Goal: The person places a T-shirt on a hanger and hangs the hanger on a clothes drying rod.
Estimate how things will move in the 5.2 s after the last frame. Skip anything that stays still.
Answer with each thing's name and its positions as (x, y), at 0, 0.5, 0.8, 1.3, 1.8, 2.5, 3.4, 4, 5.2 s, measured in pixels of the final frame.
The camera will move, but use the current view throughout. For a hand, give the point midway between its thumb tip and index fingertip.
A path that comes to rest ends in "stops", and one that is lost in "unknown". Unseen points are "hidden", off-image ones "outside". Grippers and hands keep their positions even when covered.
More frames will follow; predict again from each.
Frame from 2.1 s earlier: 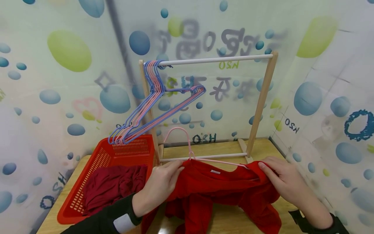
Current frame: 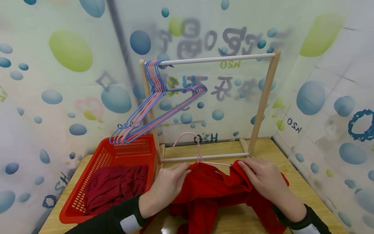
red T-shirt: (210, 195) (211, 195) (212, 195) (213, 196) (215, 197) (218, 198) (218, 197) (216, 195) (219, 190)
pink plastic hanger: (200, 162) (201, 162) (201, 162) (202, 163) (204, 163) (208, 166) (209, 164) (202, 159) (216, 151)
left hand: (196, 171) (196, 171) (197, 172) (197, 173) (200, 174) (203, 176) (203, 172) (199, 167) (171, 173)
right hand: (244, 165) (240, 164) (236, 163) (232, 163) (228, 163) (224, 166) (230, 162) (239, 162) (249, 160)

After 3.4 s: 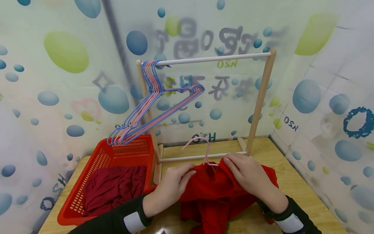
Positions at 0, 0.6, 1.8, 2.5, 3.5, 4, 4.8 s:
red T-shirt: (216, 196) (214, 194) (217, 189) (218, 188) (215, 191) (213, 192) (212, 192)
pink plastic hanger: (206, 163) (200, 159) (213, 150) (222, 147) (217, 148) (212, 153) (206, 156)
left hand: (201, 171) (197, 166) (169, 173) (164, 170) (169, 163) (183, 169) (178, 171)
right hand: (228, 161) (236, 161) (246, 159) (252, 156) (248, 157) (244, 159) (251, 150)

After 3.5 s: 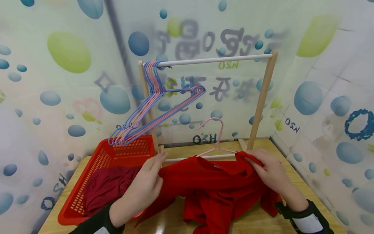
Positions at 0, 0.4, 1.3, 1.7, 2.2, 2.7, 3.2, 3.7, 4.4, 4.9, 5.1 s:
red T-shirt: (216, 192) (214, 193) (213, 193) (212, 190) (213, 189) (216, 192) (217, 191) (214, 193) (215, 194) (221, 187) (228, 183)
pink plastic hanger: (217, 149) (212, 153) (207, 157) (197, 151) (196, 150) (197, 157) (195, 155) (202, 154) (211, 150) (224, 141) (237, 135)
left hand: (170, 164) (184, 169) (178, 172) (174, 172) (172, 172) (173, 177) (172, 175) (176, 172) (183, 163) (181, 155) (170, 155)
right hand: (249, 158) (245, 161) (252, 151) (261, 156) (277, 159) (295, 150) (294, 151) (259, 164) (256, 168) (267, 163) (278, 157)

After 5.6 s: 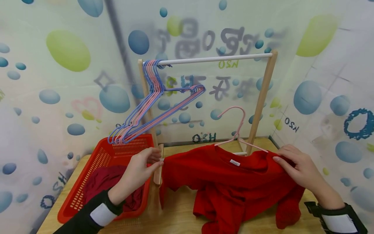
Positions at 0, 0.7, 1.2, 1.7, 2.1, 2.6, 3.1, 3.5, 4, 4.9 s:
red T-shirt: (231, 186) (228, 183) (226, 183) (220, 189) (219, 186) (219, 188) (217, 184) (216, 181) (219, 179) (216, 187)
pink plastic hanger: (237, 139) (239, 136) (233, 135) (213, 148) (204, 149) (204, 148) (193, 142) (189, 139) (183, 134) (197, 145)
left hand: (167, 158) (160, 162) (161, 157) (185, 160) (179, 162) (179, 162) (172, 160) (169, 159) (167, 157) (175, 163)
right hand: (278, 159) (280, 157) (275, 156) (262, 157) (266, 151) (261, 153) (278, 151) (288, 155) (301, 155) (266, 156)

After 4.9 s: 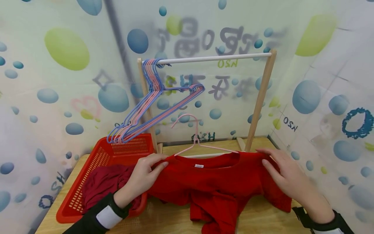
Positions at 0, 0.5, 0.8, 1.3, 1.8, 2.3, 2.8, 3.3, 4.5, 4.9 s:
red T-shirt: (215, 186) (215, 190) (217, 190) (221, 186) (222, 186) (223, 182) (225, 175) (232, 168) (244, 151) (246, 144)
pink plastic hanger: (196, 144) (203, 151) (217, 148) (239, 142) (239, 140) (240, 137) (242, 128) (244, 119) (264, 91) (265, 82)
left hand: (175, 162) (178, 165) (174, 165) (158, 168) (157, 171) (162, 169) (167, 165) (160, 158) stops
right hand: (265, 155) (252, 164) (266, 163) (283, 160) (284, 160) (288, 160) (290, 159) (291, 157) (296, 136) (297, 124)

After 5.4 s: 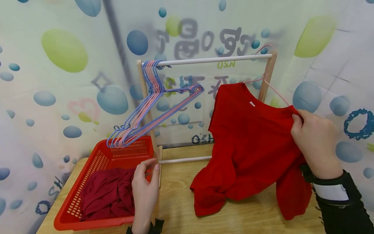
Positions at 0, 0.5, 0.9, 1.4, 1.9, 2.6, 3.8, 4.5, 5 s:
pink plastic hanger: (263, 80) (258, 83) (254, 86) stops
blue plastic hanger: (163, 94) (163, 94) (163, 94) (163, 94) (163, 94) (164, 94) (166, 95) (174, 95) (180, 94)
left hand: (162, 162) (160, 162) (161, 162) (159, 162) (152, 162) (148, 161) (145, 161) stops
right hand: (302, 115) (297, 113) (295, 115) (290, 112) (232, 117) (167, 119) (149, 117) (161, 110) (169, 107)

